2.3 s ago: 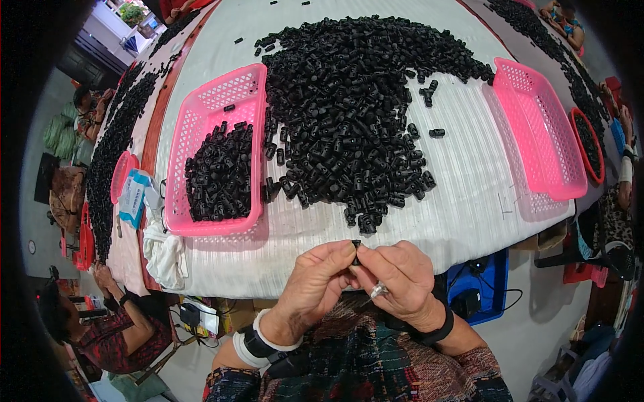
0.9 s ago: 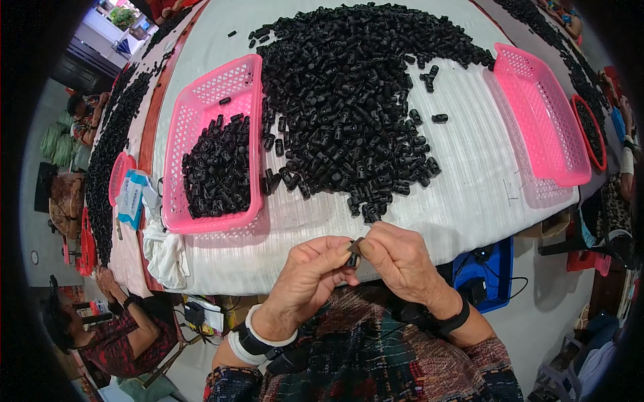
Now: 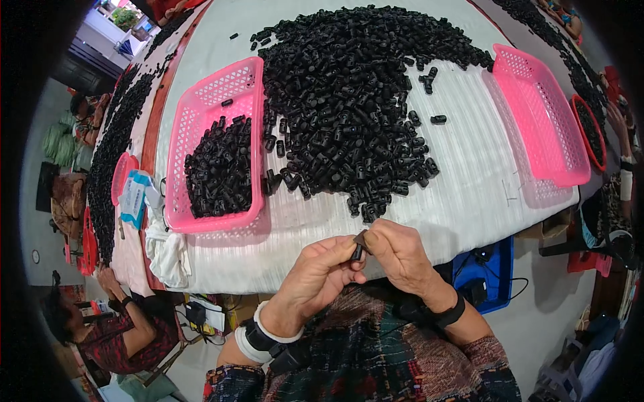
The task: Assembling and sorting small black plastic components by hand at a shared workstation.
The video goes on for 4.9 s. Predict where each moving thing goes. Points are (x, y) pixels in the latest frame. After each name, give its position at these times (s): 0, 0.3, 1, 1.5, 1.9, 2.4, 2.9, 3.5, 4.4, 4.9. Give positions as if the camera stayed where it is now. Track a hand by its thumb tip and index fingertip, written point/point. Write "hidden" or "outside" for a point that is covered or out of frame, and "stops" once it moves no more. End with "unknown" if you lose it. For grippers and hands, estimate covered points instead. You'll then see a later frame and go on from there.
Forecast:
small trimming knife with white-wrapped handle: (361, 238) (356, 239) (359, 236) (353, 238) (362, 232) (354, 236) (380, 244) (366, 283) stops
small black plastic part: (357, 250) (353, 250) (354, 248) (350, 248) (355, 244) (351, 247) (349, 237) stops
left hand: (348, 238)/(363, 249) (345, 240)/(359, 247) (344, 238)/(358, 248) (342, 240)/(353, 242) (347, 234)/(359, 242) (340, 236)/(354, 243) (339, 230)/(355, 237) (335, 232)/(352, 239) (336, 234)/(355, 247) (334, 233)/(355, 240)
right hand: (366, 237)/(362, 243) (361, 239)/(362, 242) (366, 233)/(363, 241) (358, 237)/(362, 241) (369, 228)/(367, 239) (360, 235)/(361, 238) (378, 236)/(377, 231) (356, 259)/(357, 244) (359, 261)/(356, 251) (365, 263)/(351, 242)

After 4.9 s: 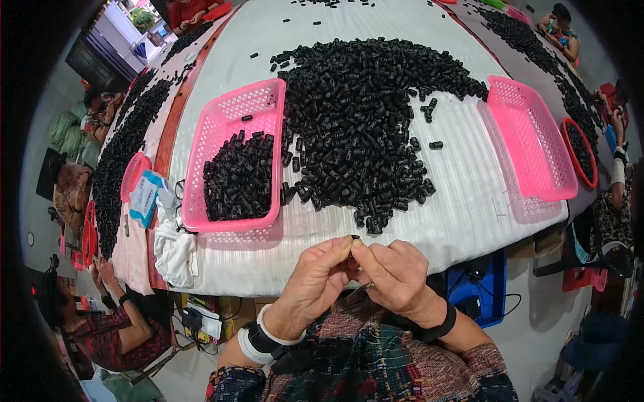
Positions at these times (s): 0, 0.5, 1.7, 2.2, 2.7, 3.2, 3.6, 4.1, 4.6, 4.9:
small trimming knife with white-wrapped handle: (368, 286) (368, 247) (390, 250) (392, 250) (354, 284) (371, 267) (357, 281) (348, 279) (365, 281) (383, 246)
small black plastic part: (354, 244) (356, 252) (356, 246) (364, 255) (346, 258) (263, 220) (318, 243) (335, 236) (284, 222) hidden
left hand: (344, 237)/(361, 245) (345, 243)/(357, 256) (348, 238)/(359, 246) (354, 252)/(363, 260) (348, 249)/(363, 261) (255, 217)/(265, 221) (306, 233)/(317, 240) (325, 236)/(338, 241) (270, 216)/(276, 218) (208, 179)/(214, 178)
right hand: (369, 266)/(360, 244) (372, 247)/(369, 247) (379, 244)/(379, 242) (363, 266)/(364, 253) (357, 265)/(355, 244) (375, 264)/(371, 252) (344, 263)/(342, 240) (352, 263)/(340, 240) (365, 265)/(357, 255) (385, 251)/(388, 237)

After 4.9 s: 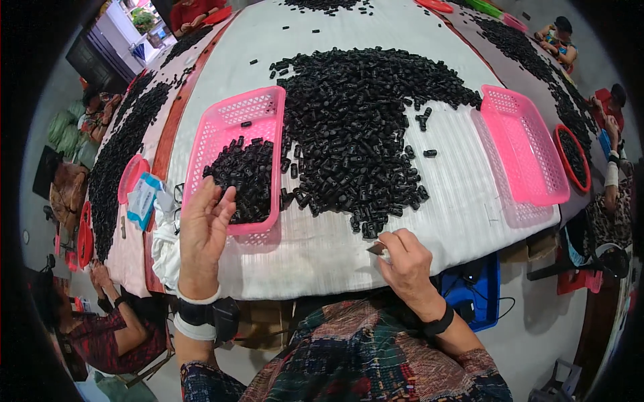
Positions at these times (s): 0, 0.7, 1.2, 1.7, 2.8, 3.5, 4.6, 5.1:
small trimming knife with white-wrapped handle: (379, 250) (375, 254) (378, 272) (372, 270) (389, 291) (381, 296) (331, 266) (327, 267)
small black plastic part: hidden (359, 236) (352, 243) (359, 251) (366, 256) (363, 257) (319, 270) (320, 271)
left hand: (209, 183)/(216, 182) (349, 240)/(353, 236) (345, 242)/(355, 237) (349, 244)/(358, 245) (355, 253)/(369, 252) (352, 254)/(362, 252) (308, 262)/(322, 265) (308, 263)/(323, 265)
right hand: (381, 255)/(385, 241) (366, 252)/(372, 235) (358, 256)/(363, 238) (356, 265)/(361, 235) (365, 271)/(375, 253) (360, 274)/(372, 265) (336, 261)/(342, 266) (331, 265)/(339, 268)

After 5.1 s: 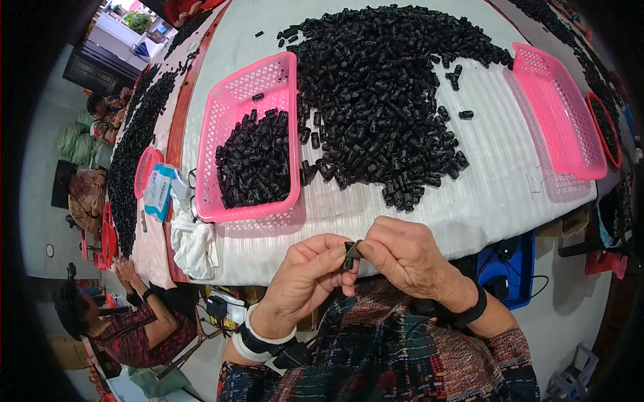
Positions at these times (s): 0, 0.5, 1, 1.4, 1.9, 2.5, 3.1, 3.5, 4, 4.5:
small trimming knife with white-wrapped handle: (356, 250) (401, 263) (389, 298) (400, 255) (410, 242) (427, 231) (419, 201) (439, 217) (420, 233) (423, 252)
small black plastic part: (348, 255) (357, 247) (356, 245) hidden hidden hidden hidden hidden hidden hidden
small black plastic part: hidden hidden hidden hidden hidden hidden hidden (405, 209) (395, 217) (398, 223)
left hand: (334, 247)/(352, 248) (346, 239)/(362, 243) (345, 238)/(354, 239) (223, 172)/(224, 170) (355, 176)/(363, 168) (417, 182)/(423, 167) (386, 212)/(390, 201) (398, 216)/(406, 201) (381, 217)/(391, 207) (386, 216)/(403, 220)
right hand: (361, 248)/(370, 251) (370, 265)/(378, 237) (374, 274)/(376, 262) (397, 254)/(403, 244) (410, 249)/(418, 238) (425, 242)/(433, 229) (433, 208)/(439, 203) (413, 219)/(415, 211) (400, 232)/(405, 218) (398, 238)/(405, 208)

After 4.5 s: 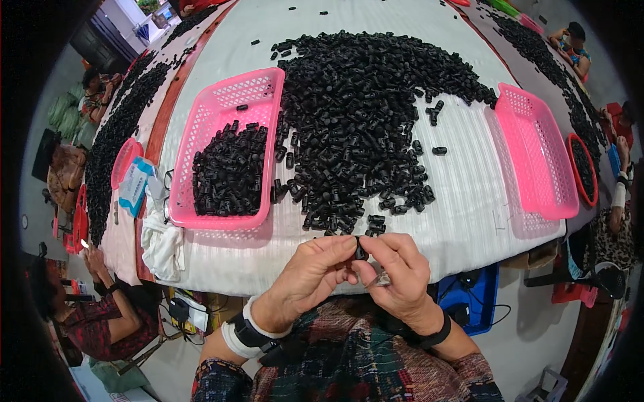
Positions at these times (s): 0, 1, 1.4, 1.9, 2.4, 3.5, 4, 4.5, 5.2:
small trimming knife with white-wrapped handle: (380, 278) (393, 271) (400, 270) (392, 284) (390, 295) (371, 268) (366, 264) (366, 260) (366, 301)
small black plastic part: (359, 249) (368, 253) (371, 251) (370, 253) (370, 256) (361, 270) (360, 272) (361, 262) (360, 257)
left hand: (349, 242)/(365, 247) (353, 244)/(367, 245) (360, 245)/(379, 251) (359, 246)/(375, 251) (359, 250)/(372, 253) (351, 262)/(364, 266) (350, 263)/(363, 266) (352, 254)/(363, 259) (349, 251)/(358, 263)
right hand: (358, 263)/(366, 237) (360, 267)/(370, 236) (364, 268)/(372, 236) (364, 267)/(378, 244) (366, 272)/(380, 254) (377, 265)/(374, 270) (369, 264)/(372, 268) (366, 271)/(370, 274) (359, 273)/(361, 263)

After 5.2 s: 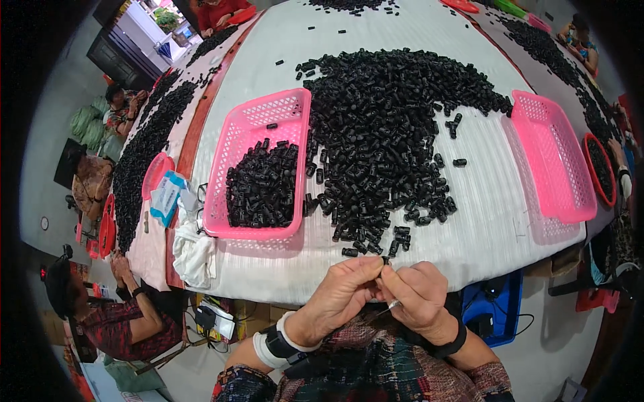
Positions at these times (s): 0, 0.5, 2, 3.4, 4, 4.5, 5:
small trimming knife with white-wrapped handle: (390, 306) (392, 320) (401, 266) (395, 276) (398, 283) (427, 286) (416, 296)
small black plastic part: (385, 264) (375, 303) hidden hidden hidden hidden hidden
left hand: (375, 258)/(383, 270) (359, 296)/(366, 296) (365, 145)/(353, 134) (370, 248)/(372, 241) (394, 249)/(395, 240) (401, 248)/(402, 244) (389, 258)/(402, 259)
right hand: (385, 280)/(387, 269) (374, 317)/(378, 297) (402, 272)/(414, 267) (402, 281)/(409, 270) (400, 278)/(410, 273) (409, 275)/(420, 259) (398, 273)/(408, 255)

